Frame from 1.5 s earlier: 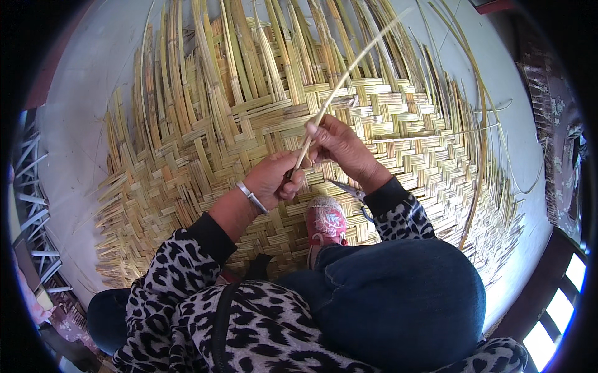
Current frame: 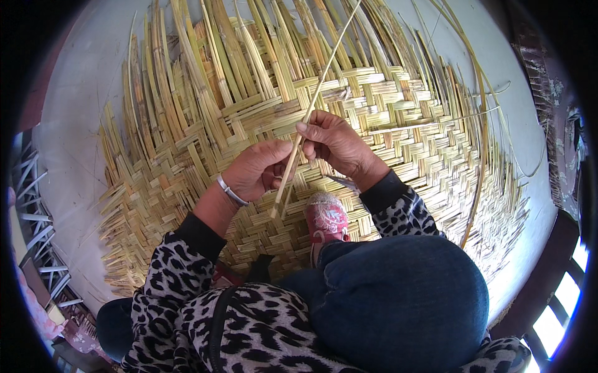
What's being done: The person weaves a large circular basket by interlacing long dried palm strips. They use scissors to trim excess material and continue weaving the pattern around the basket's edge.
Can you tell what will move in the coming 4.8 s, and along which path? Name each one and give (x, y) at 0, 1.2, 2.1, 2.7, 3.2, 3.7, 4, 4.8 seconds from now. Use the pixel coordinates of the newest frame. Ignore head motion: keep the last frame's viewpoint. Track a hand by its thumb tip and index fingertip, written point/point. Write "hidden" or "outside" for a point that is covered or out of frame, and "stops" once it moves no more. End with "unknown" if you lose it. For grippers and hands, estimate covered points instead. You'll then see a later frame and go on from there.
short pale split reed strip: (318, 90) (310, 100) (306, 110) (318, 106) (327, 108) (337, 96) (340, 95) (343, 96)
left hand: (287, 142)/(288, 155) (302, 158)/(291, 158) (301, 171)/(297, 180) (302, 178)/(302, 186) (302, 187)/(298, 194) (292, 189)/(288, 197) (291, 194)/(286, 204) (285, 199)/(281, 206)
right hand: (302, 124)/(302, 128) (301, 133)/(299, 134) (292, 150)/(293, 150) (303, 124)/(304, 126) (311, 125)/(313, 123) (323, 105)/(325, 103) (327, 100)/(330, 101) (336, 93)/(337, 99)

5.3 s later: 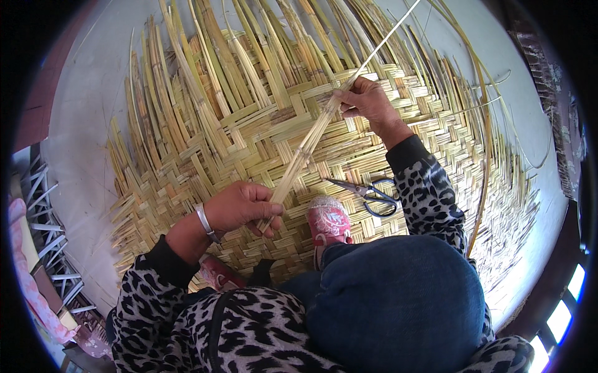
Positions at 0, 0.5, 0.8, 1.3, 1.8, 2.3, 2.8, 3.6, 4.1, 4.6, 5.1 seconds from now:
short pale split reed strip: (334, 103) (334, 102) (342, 102) (347, 98) (330, 68) (363, 46) (381, 49) (358, 39) (324, 31) (321, 35) (310, 29)
left hand: (281, 208)/(278, 215) (277, 211)/(275, 218) (274, 219)/(274, 226) (268, 220)/(269, 225) (289, 175)/(286, 183) (312, 143)/(315, 153) (324, 129)/(324, 129) (328, 102)/(328, 95) (328, 103)/(324, 97) (332, 87)/(320, 91) (328, 54)/(320, 56)
right hand: (335, 91)/(337, 92) (347, 80)/(348, 82) (358, 75)/(360, 78) (374, 54)/(377, 58) (364, 75)/(341, 71) (314, 110)/(316, 118) (337, 101)/(334, 105) (340, 70)/(336, 70) (327, 71)/(334, 74) (329, 73)/(333, 75) (325, 79)/(333, 78)

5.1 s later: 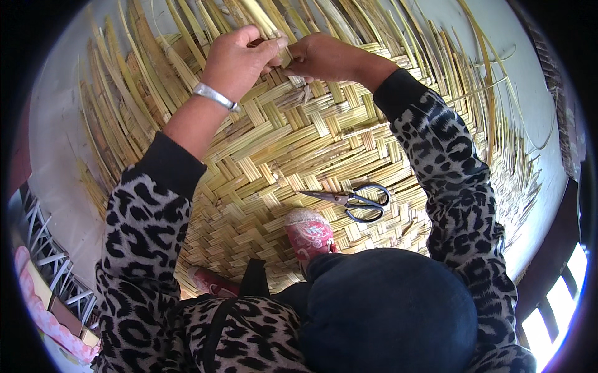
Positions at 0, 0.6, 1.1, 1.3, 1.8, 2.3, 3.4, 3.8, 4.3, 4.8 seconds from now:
short pale split reed strip: (256, 13) (249, 9) outside outside (257, 20) stops
long tan reed strip: hidden hidden hidden hidden hidden (368, 286) (433, 127) (131, 301) (175, 205) (182, 218)
left hand: (283, 43)/(275, 45) (279, 35)/(277, 40) (269, 42)/(268, 38) (253, 58)/(245, 47) (126, 182)/(126, 174) (136, 195)/(136, 187) (230, 265)/(237, 250) (228, 311)/(229, 304) (163, 220)/(156, 221) (178, 231)/(173, 231)
right hand: (286, 72)/(298, 67) (287, 63)/(291, 58) (288, 65)/(289, 56) (290, 67)/(288, 58) (415, 182)/(420, 177) (405, 275)/(395, 287) unknown

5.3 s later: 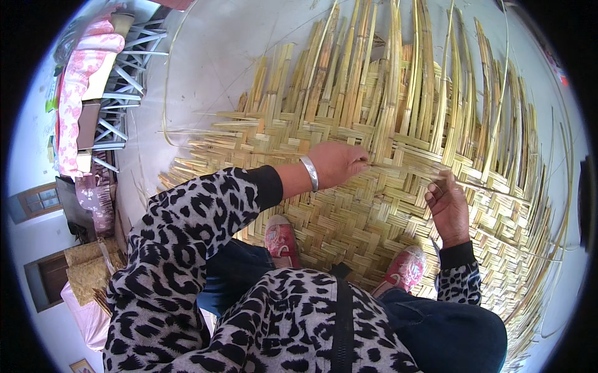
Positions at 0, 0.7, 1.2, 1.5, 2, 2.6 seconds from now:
long tan reed strip: (374, 165) (397, 169) (417, 204) (416, 192) (412, 178) (428, 195)
left hand: (366, 168)/(361, 163) (386, 169)/(378, 165) (407, 211)/(402, 202) (405, 203)/(398, 187) (400, 172)/(390, 170) (416, 186)/(401, 198)
right hand: (453, 177)/(442, 173) (461, 176)/(454, 172) (473, 190)/(466, 183) (468, 186)/(463, 177) (468, 189)/(465, 180) (466, 203)/(463, 187)

